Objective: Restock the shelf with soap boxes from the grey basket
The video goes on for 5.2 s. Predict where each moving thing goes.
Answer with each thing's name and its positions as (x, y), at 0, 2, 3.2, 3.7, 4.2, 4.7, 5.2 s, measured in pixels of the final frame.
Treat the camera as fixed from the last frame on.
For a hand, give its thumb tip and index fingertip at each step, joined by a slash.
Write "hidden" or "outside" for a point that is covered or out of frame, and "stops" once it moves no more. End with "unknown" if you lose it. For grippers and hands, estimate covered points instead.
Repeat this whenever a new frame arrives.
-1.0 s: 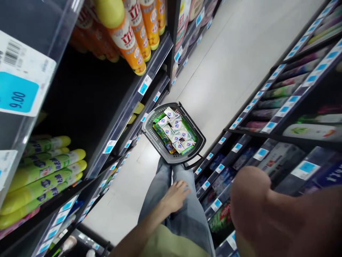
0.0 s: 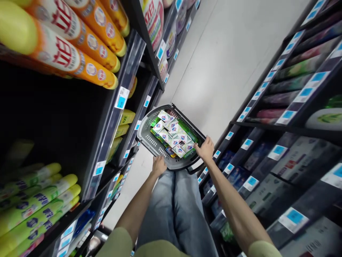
blue and yellow soap pack: (170, 152) hidden outside outside hidden outside outside
left hand: (165, 163)/(165, 158) (174, 155)/(172, 146) outside unknown
right hand: (196, 143)/(207, 136) (194, 134)/(198, 130) outside unknown

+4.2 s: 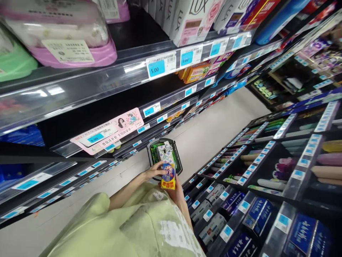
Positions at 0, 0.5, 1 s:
left hand: (167, 173)/(168, 166) (165, 176)/(164, 168) (169, 187)/(171, 171)
right hand: (177, 174)/(161, 176) (171, 177)/(175, 170) (175, 185)/(183, 178)

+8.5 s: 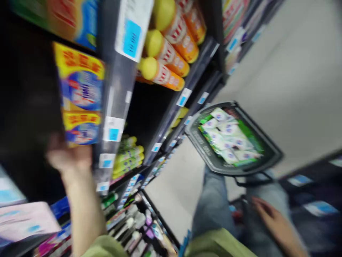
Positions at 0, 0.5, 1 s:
left hand: (58, 135)/(69, 116) (177, 161)/(173, 150) (222, 215)/(208, 195)

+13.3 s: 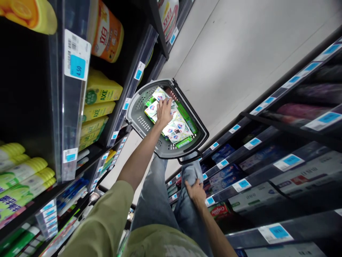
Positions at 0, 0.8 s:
left hand: (172, 113)/(173, 100) (166, 125)/(175, 115)

